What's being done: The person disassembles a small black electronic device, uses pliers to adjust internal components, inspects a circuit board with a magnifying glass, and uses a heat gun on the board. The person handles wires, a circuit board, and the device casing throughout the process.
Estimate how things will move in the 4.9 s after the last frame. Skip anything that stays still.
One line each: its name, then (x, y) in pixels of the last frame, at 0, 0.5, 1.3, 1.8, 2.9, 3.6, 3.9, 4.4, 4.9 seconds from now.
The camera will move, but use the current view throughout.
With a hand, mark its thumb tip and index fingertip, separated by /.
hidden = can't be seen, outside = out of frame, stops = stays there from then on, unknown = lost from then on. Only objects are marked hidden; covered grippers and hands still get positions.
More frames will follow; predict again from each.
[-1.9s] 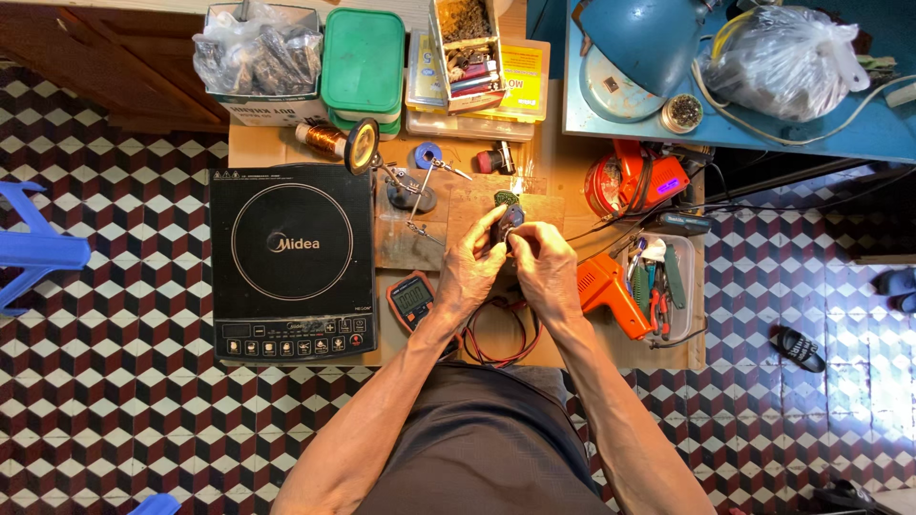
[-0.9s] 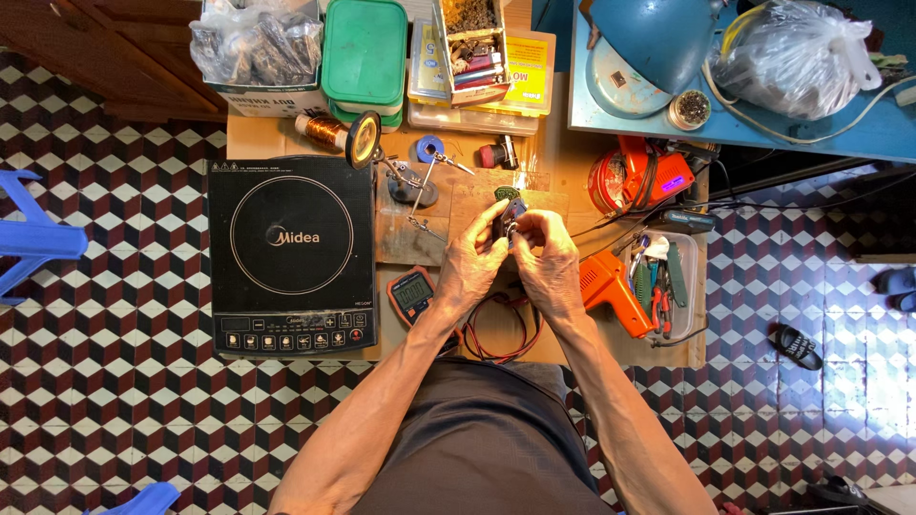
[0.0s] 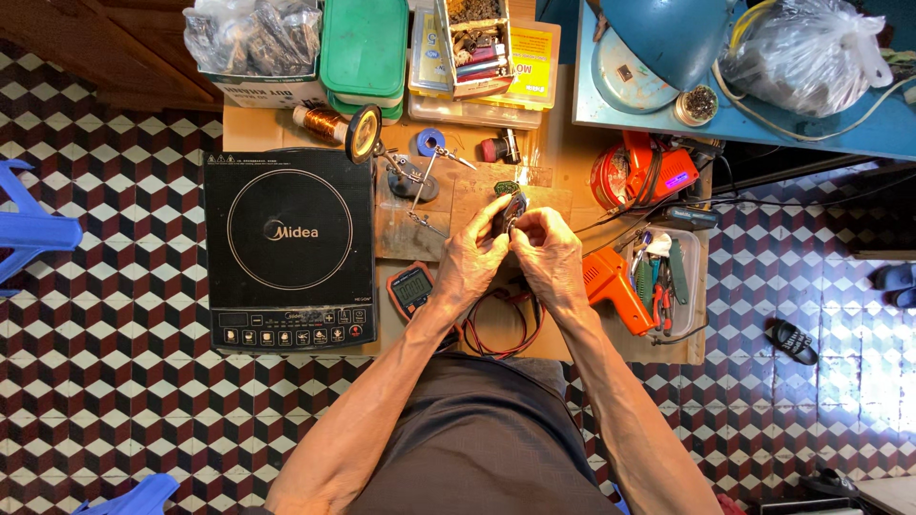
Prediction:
small black plastic device casing: (512, 210) (512, 209) (491, 206) (493, 209) (494, 213) (521, 198) (536, 198) (531, 215) (529, 216)
small green circuit board with wired potentiometer: (507, 187) (504, 189) (510, 195) (510, 191) hidden hidden (496, 203) hidden hidden
left hand: (507, 237)/(506, 196) (507, 237)/(506, 197) (486, 227)/(477, 186) (483, 220)/(481, 193) (496, 220)/(488, 195) (498, 207)/(504, 180) (506, 216)/(503, 173) (531, 243)/(524, 172) (532, 244)/(525, 182)
right hand: (515, 231)/(520, 225) (515, 233)/(521, 222) (541, 228)/(542, 225) (549, 219)/(545, 215) (513, 225)/(508, 214) (520, 216)/(525, 198) (553, 215)/(537, 208) (561, 218)/(541, 213) (560, 221)/(534, 218)

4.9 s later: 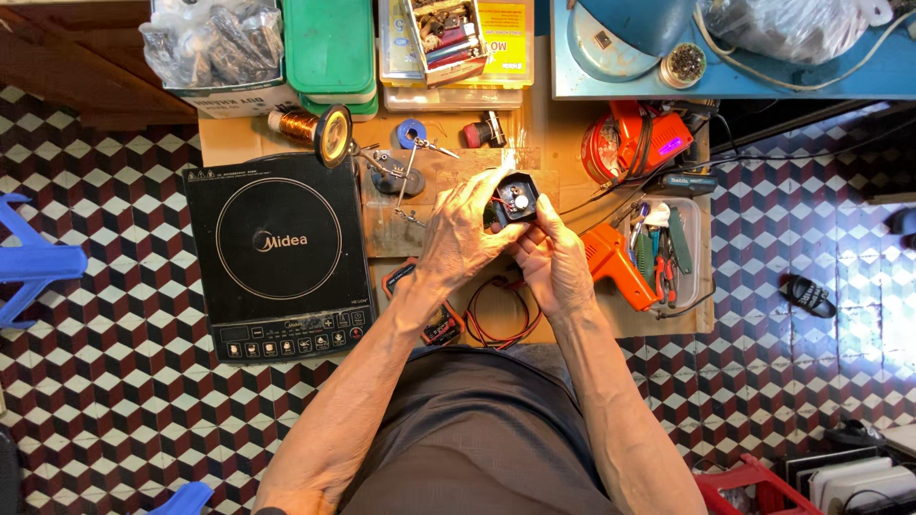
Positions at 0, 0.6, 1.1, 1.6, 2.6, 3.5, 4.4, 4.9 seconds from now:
small black plastic device casing: (515, 199) (515, 200) (514, 195) (525, 190) (533, 184) (540, 178) (554, 181) (557, 179)
small green circuit board with wired potentiometer: hidden (489, 220) (484, 217) (489, 216) (504, 206) hidden hidden hidden
left hand: (521, 228)/(507, 164) (519, 229)/(506, 174) (516, 228)/(500, 167) (524, 216)/(498, 172) (531, 214)/(521, 180) (554, 200)/(540, 139) (578, 199)/(542, 158) (576, 203)/(549, 162)
right hand: (547, 201)/(522, 200) (547, 204)/(524, 200) (545, 201)/(525, 199) (552, 197)/(532, 190) (554, 186)/(533, 185) (573, 180)/(548, 182) (571, 192)/(556, 178) (575, 195)/(560, 190)

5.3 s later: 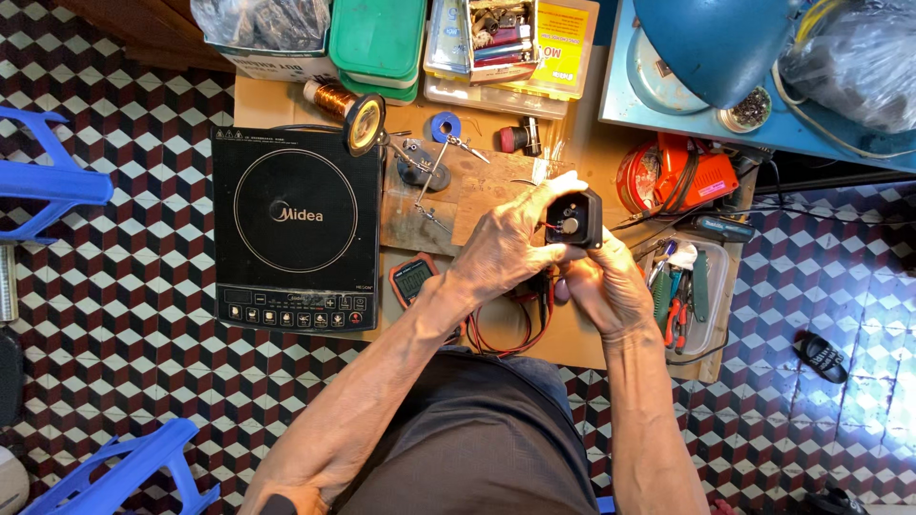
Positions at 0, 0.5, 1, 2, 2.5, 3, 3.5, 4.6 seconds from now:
small black plastic device casing: (574, 219) (577, 224) (566, 211) (532, 197) (545, 198) (558, 188) (560, 179) (574, 199)
small green circuit board with wired potentiometer: hidden hidden hidden (532, 258) (531, 253) (538, 233) hidden hidden
left hand: (575, 252)/(579, 183) (584, 262)/(581, 185) (577, 247)/(571, 187) (505, 183)/(545, 194) (515, 182)/(543, 195) (544, 184)/(558, 166) (543, 172)/(559, 157) (542, 179)/(554, 173)
right hand: (593, 240)/(572, 226) (596, 242)/(576, 226) (587, 227)/(580, 218) (545, 203)/(549, 190) (534, 231)/(571, 176) (543, 218)/(584, 162) (544, 207)/(575, 148) (580, 225)/(628, 174)

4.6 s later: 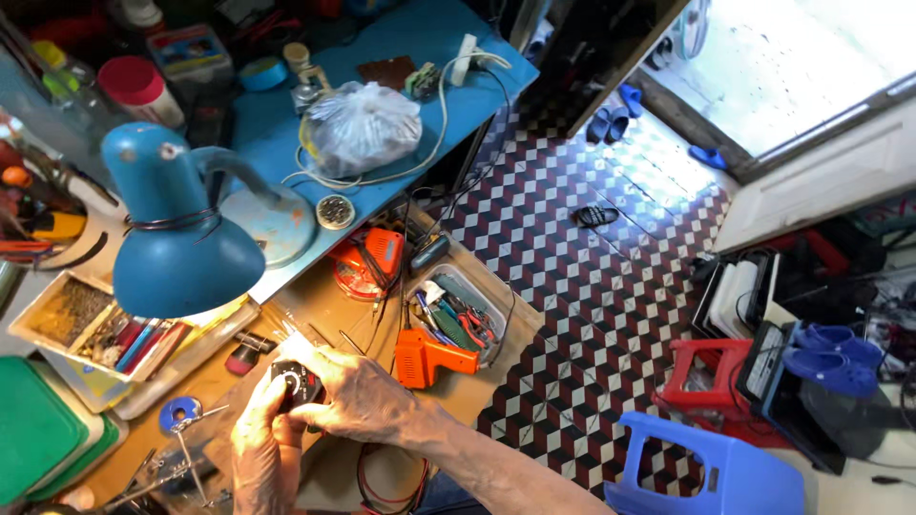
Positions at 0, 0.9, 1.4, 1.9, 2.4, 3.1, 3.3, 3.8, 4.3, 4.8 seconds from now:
small black plastic device casing: (295, 385) (299, 393) (290, 392) (296, 384) (301, 427) stops
small green circuit board with wired potentiometer: hidden (318, 437) (316, 437) (277, 439) (268, 453) (313, 364) (323, 344) (309, 343) stops
left hand: (275, 386)/(287, 363) (288, 387)/(292, 362) (248, 412)/(272, 380) (215, 459)/(233, 420) (215, 449)/(221, 402) (274, 333)/(272, 308) (276, 330)/(273, 307) (274, 329)/(272, 308) (278, 332)/(269, 310) (278, 334)/(265, 310)
right hand: (291, 422)/(279, 359) (295, 435)/(272, 376) (295, 429)/(284, 366) (307, 405)/(296, 353) (298, 402)/(288, 379) (309, 321)/(304, 316) (308, 320)/(304, 318) (301, 324)/(291, 318) (300, 329)/(297, 324) (297, 333)/(297, 328)

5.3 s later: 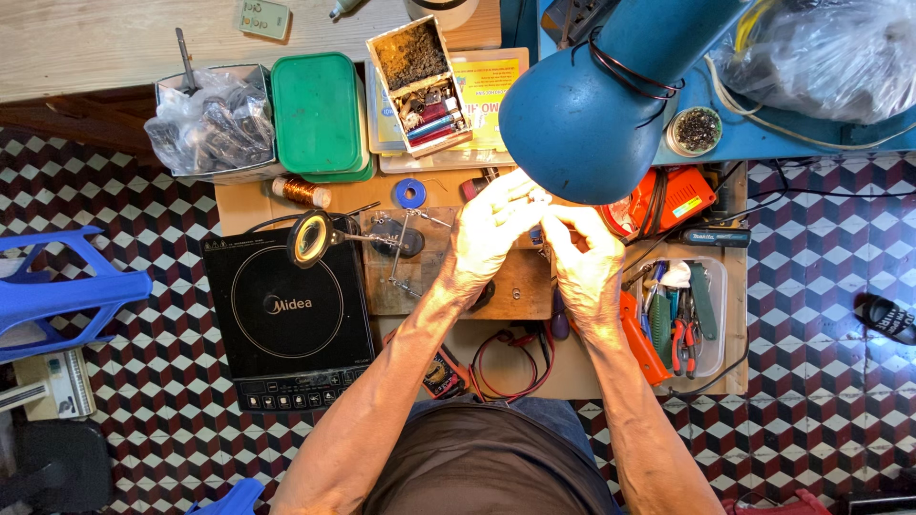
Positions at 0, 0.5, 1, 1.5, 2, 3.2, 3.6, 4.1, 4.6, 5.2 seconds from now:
small green circuit board with wired potentiometer: (538, 236) (539, 238) (538, 240) hidden hidden (541, 259) (546, 265) (541, 265) (527, 253) (511, 236)
left hand: (534, 209)/(532, 172) (532, 211)/(530, 173) (532, 213)/(528, 172) (539, 216)/(536, 174) (532, 220)/(530, 176) (506, 211)/(521, 185) (519, 223)/(528, 191) (521, 224)/(528, 193) (530, 225)/(530, 194) (541, 231)/(529, 177)

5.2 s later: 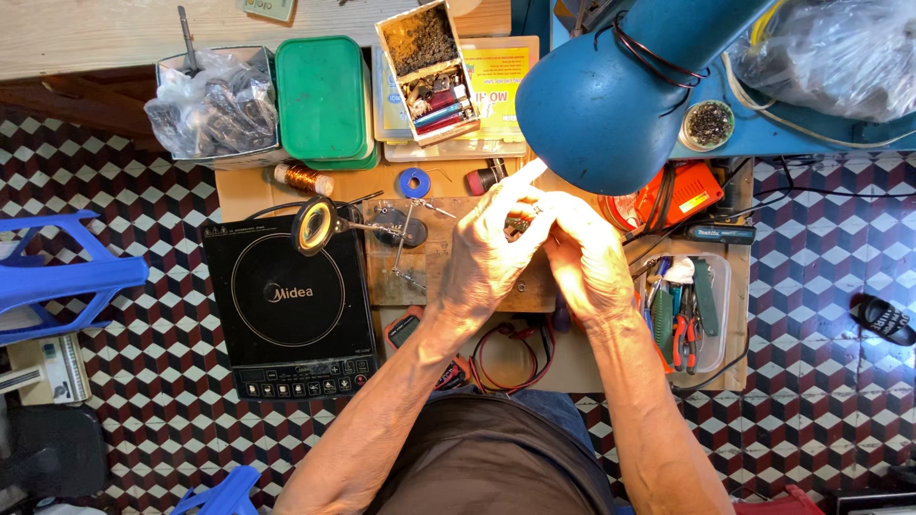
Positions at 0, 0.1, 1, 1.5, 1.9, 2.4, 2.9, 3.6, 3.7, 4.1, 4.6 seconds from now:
small green circuit board with wired potentiometer: (518, 226) (519, 224) (529, 217) (522, 260) (517, 269) (519, 271) (513, 273) (448, 305) (469, 314) (496, 297) (513, 281)
left hand: (550, 220)/(538, 165) (550, 219)/(539, 164) (549, 233)/(536, 174) (533, 226)/(541, 208) (535, 226)/(547, 219) (540, 227)/(549, 224) (536, 229)/(546, 223) (454, 264)/(458, 258) (468, 271)/(478, 265) (464, 255)/(475, 248) (476, 253)/(488, 239)
right hand: (568, 211)/(553, 193) (567, 212)/(553, 192) (576, 208)/(567, 195) (577, 211)/(564, 196) (577, 215)/(563, 203) (576, 208)/(563, 206) (575, 205)/(563, 203) (589, 272)/(570, 274) (562, 288)/(549, 278) (528, 308)/(515, 293) (532, 306)/(530, 285)

